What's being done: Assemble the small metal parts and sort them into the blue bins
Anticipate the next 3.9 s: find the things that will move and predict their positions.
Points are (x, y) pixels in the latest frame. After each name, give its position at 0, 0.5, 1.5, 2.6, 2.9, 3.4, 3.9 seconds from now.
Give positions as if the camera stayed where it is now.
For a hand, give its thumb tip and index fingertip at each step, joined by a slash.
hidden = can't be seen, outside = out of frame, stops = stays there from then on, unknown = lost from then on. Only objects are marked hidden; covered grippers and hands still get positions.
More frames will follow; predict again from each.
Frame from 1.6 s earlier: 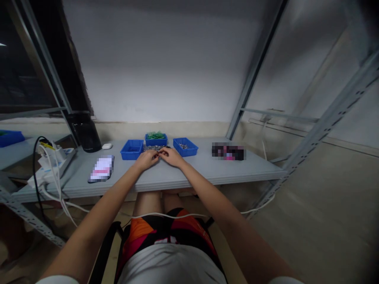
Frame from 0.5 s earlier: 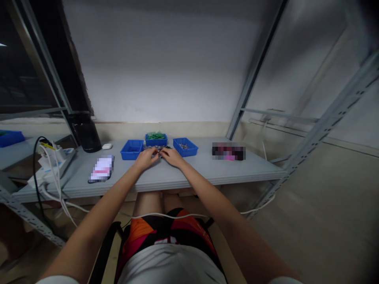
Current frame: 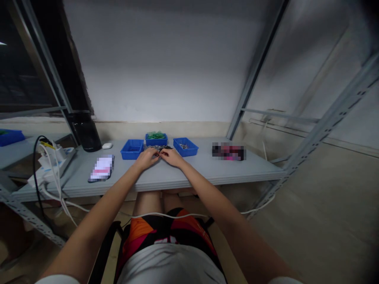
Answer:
left hand: (158, 157)/(159, 156) (159, 157)/(160, 156) (137, 145)/(135, 146) (158, 155)/(160, 154) stops

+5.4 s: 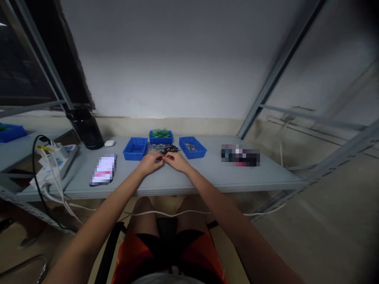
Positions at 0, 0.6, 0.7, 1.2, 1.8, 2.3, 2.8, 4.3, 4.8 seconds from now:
left hand: (162, 160)/(163, 159) (162, 158)/(163, 158) (162, 160)/(163, 160) (161, 155)/(162, 155) (165, 158)/(166, 157) (163, 157)/(164, 156) (162, 158)/(164, 157) (182, 157)/(187, 160) unknown

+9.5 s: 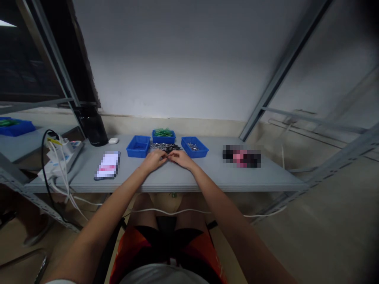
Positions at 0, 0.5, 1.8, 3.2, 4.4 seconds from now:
right hand: (167, 157)/(168, 159) (169, 156)/(168, 157) (235, 163)/(241, 157) unknown

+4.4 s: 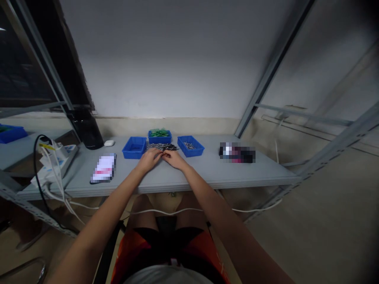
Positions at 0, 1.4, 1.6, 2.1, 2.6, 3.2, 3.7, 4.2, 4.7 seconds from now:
left hand: (161, 154)/(163, 153) (160, 154)/(162, 153) (159, 152)/(160, 151) (140, 146)/(138, 144) (158, 158)/(161, 155) (157, 158)/(160, 157) (157, 159)/(160, 156) (157, 158)/(160, 157) (160, 156)/(162, 155)
right hand: (162, 156)/(161, 157) (164, 152)/(163, 154) (163, 152)/(162, 154) (170, 154)/(169, 154) (170, 155)/(168, 155) (171, 156)/(168, 155) (170, 156)/(168, 156) (170, 156)/(167, 154) (166, 151)/(164, 151)

